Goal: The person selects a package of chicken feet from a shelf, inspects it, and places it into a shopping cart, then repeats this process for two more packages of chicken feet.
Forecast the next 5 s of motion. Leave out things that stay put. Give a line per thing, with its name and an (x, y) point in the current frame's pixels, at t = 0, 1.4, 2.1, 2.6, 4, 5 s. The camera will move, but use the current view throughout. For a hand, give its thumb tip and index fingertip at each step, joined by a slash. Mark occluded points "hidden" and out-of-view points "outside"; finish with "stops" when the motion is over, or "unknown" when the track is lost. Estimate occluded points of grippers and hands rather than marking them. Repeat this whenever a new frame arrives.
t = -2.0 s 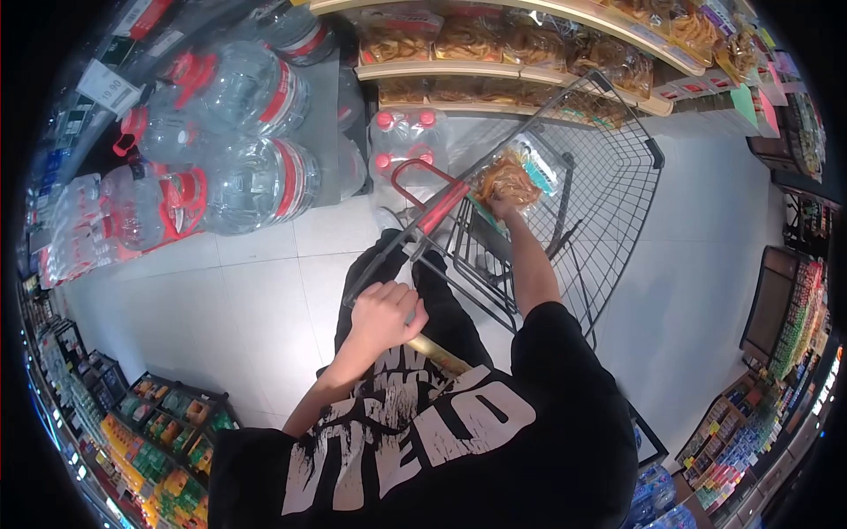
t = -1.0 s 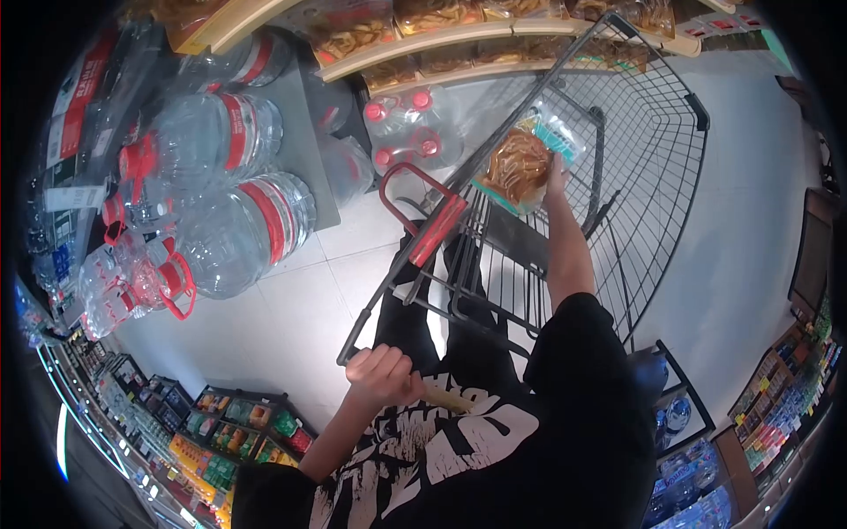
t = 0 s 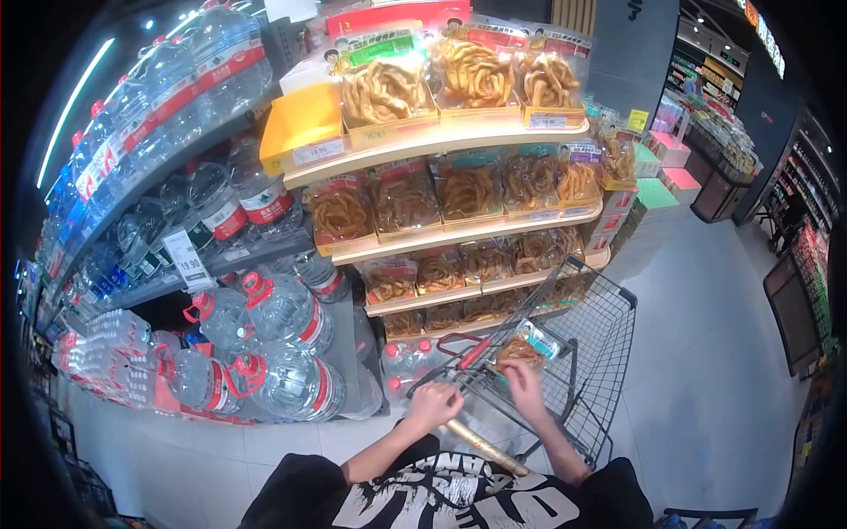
wire shopping cart: (549, 368) (543, 341) (535, 345) (543, 347) (589, 352) (589, 352)
green-label pack of pale chicken feet: (384, 85) (380, 86) (363, 71) (321, 112) (538, 373) (566, 377)
left hand: (457, 395)/(451, 398) (362, 97)/(350, 98) (349, 80)/(334, 65) (293, 128)/(297, 119) (513, 353)/(523, 358) (570, 387)/(570, 401)
right hand: (504, 374)/(504, 360) (459, 416)/(469, 409) (460, 415)/(475, 412) (467, 418)/(482, 416) (575, 394)/(565, 391) (597, 421)/(589, 418)

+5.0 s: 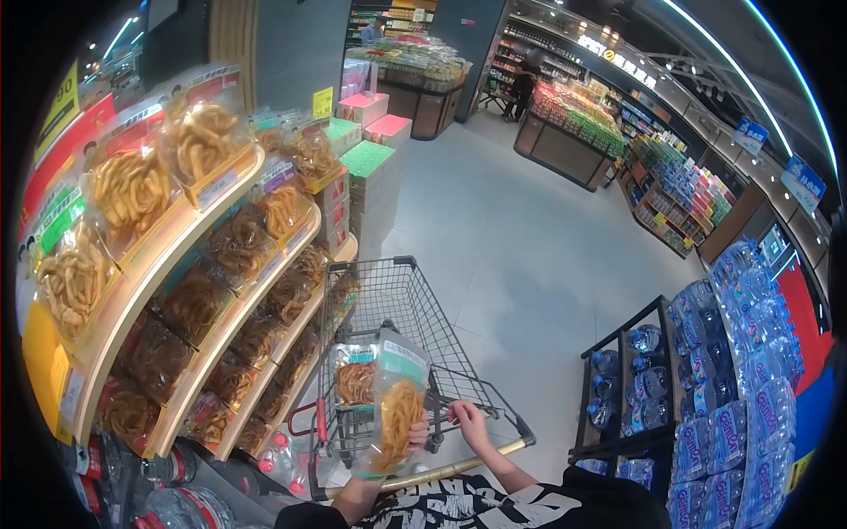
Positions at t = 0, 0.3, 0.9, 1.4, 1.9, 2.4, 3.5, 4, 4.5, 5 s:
wire shopping cart: (404, 357) (404, 357) (404, 357) (404, 357) (404, 357) (404, 357) (389, 393) (381, 397) (372, 386) (377, 384)
green-label pack of pale chicken feet: (398, 407) (392, 410) (414, 419) (406, 408) (431, 401) (474, 393) (421, 389) (423, 365) (407, 372) (411, 372)
left hand: (409, 410)/(420, 420) (364, 402)/(381, 400) (369, 402)/(388, 400) (363, 401)/(382, 398) (363, 403)/(382, 427) (365, 406)/(373, 433) (394, 432)/(389, 432) (404, 447)/(398, 439) stops
right hand: (457, 405)/(448, 407) (439, 395)/(429, 396) (445, 394)/(439, 390) (441, 394)/(420, 392) (439, 393)/(420, 394) (446, 402)/(452, 402) (440, 392)/(446, 384) (431, 360)/(437, 358) (418, 365)/(419, 362) (407, 398)/(406, 384)

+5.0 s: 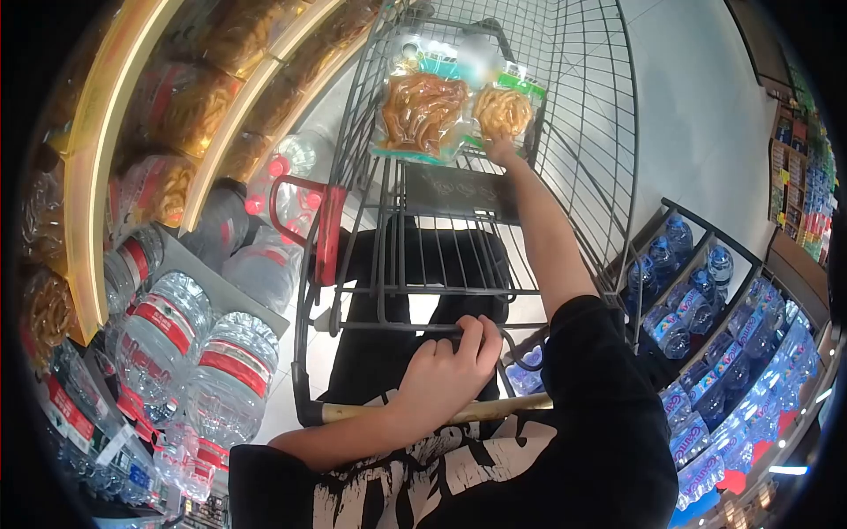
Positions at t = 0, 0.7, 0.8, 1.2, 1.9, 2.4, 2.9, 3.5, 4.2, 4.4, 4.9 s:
wire shopping cart: (470, 179) (474, 175) (474, 173) (491, 155) (534, 114) (536, 118) (545, 118) (542, 112) (528, 126) (570, 153) (543, 152)
green-label pack of pale chicken feet: (504, 111) (510, 113) (510, 111) (512, 115) (542, 125) stops
green-label pack of pale chicken feet: hidden hidden hidden hidden hidden hidden hidden hidden hidden (494, 255) (527, 234)
left hand: (468, 352)/(475, 324) (475, 343)/(482, 321) (476, 338)/(482, 320) (501, 330)/(495, 325) (533, 300)/(522, 292) unknown
right hand: (481, 146)/(486, 124) (487, 149)/(500, 142) (491, 143)/(504, 137) (507, 115)/(510, 106) (505, 365)/(542, 335) (466, 322)/(467, 312) (482, 320)/(484, 308) (488, 331)/(493, 325) (446, 381)/(457, 372) (458, 381)/(465, 368) (680, 290)/(628, 220)

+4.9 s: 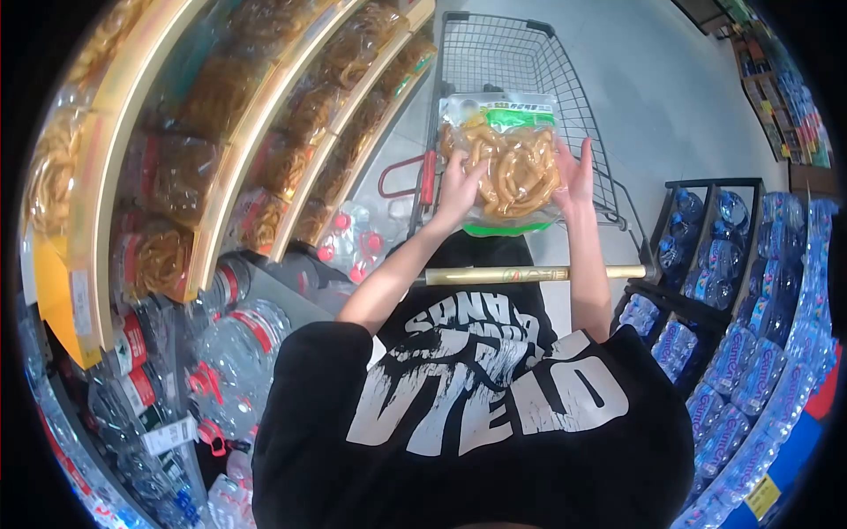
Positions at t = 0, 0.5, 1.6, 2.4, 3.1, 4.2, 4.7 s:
green-label pack of pale chicken feet: (506, 164) (511, 170) (537, 189) (534, 198) (587, 204) (605, 197) (607, 216)
left hand: (485, 162)/(478, 158) (483, 168)/(469, 165) (549, 177)/(565, 185) (556, 190)/(567, 208) (583, 193)/(611, 204) (564, 181)/(570, 197) (574, 187)/(589, 192)
right hand: (586, 138)/(542, 126) (569, 143)/(538, 133) (642, 169)/(616, 164) (613, 165)/(608, 191) (626, 160)/(624, 188) (632, 165)/(605, 162) (632, 168)/(604, 165)

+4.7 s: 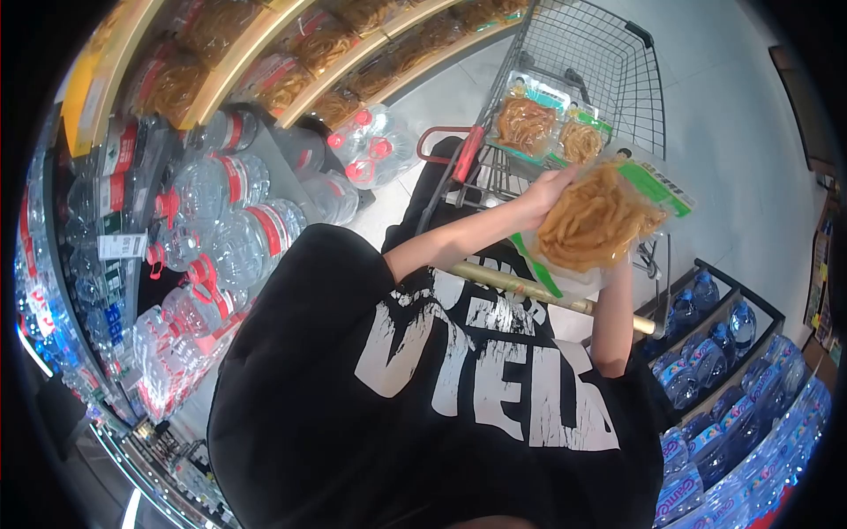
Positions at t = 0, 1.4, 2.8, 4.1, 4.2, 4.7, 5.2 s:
wire shopping cart: (569, 145) (569, 145) (565, 158) (551, 155) (550, 155) (553, 158) (550, 166)
green-label pack of pale chicken feet: (598, 218) (588, 173) (610, 152) (579, 138) (577, 142) (576, 144) (573, 154)
left hand: (572, 164)/(589, 180) (537, 137)/(550, 153) (581, 221)/(578, 218) (571, 234)/(570, 226) (571, 233)/(570, 225) (565, 240)/(565, 229) (567, 239)/(558, 240)
right hand: (650, 181)/(620, 161) (665, 182)/(615, 144) (626, 149)/(649, 148) (557, 148)/(563, 129) (557, 157)/(564, 136) (573, 123)/(585, 115) (567, 111)/(578, 106)

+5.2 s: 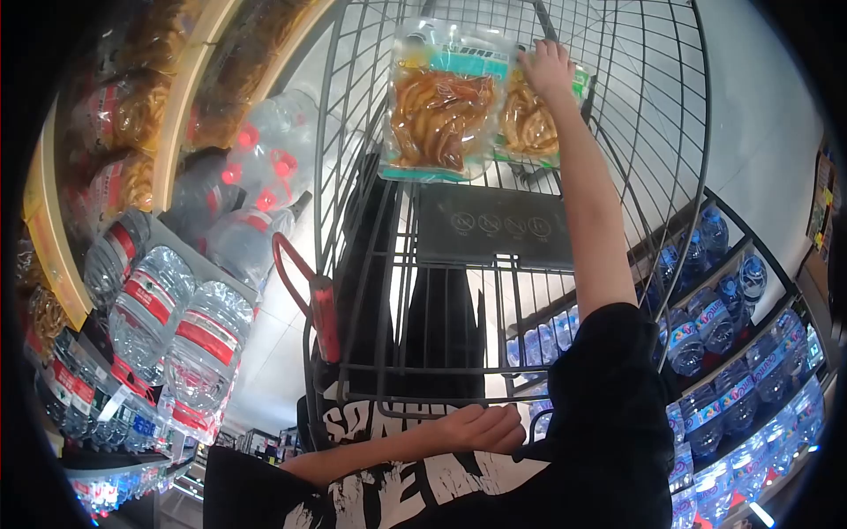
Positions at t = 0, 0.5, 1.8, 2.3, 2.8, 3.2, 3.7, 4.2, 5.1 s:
wire shopping cart: (500, 205) (492, 222) (445, 468) (332, 433) (257, 461) (207, 420) (254, 419) (316, 479) (295, 456)
green-label pack of pale chicken feet: (540, 116) (537, 118) (489, 131) (489, 131) (489, 131) (489, 131) (489, 131) (489, 131) hidden
green-label pack of pale chicken feet: hidden hidden hidden hidden hidden hidden hidden (162, 444) (322, 398)
left hand: (512, 417)/(496, 429) (504, 419)/(493, 430) (224, 424)/(219, 406) unknown
right hand: (522, 52)/(540, 38) (528, 72)/(535, 53) (332, 467)/(309, 484) (311, 417)/(287, 370) (271, 427)/(273, 407) (223, 407)/(208, 372) (206, 398)/(196, 374) (220, 455)/(204, 404) (432, 527)/(340, 427)

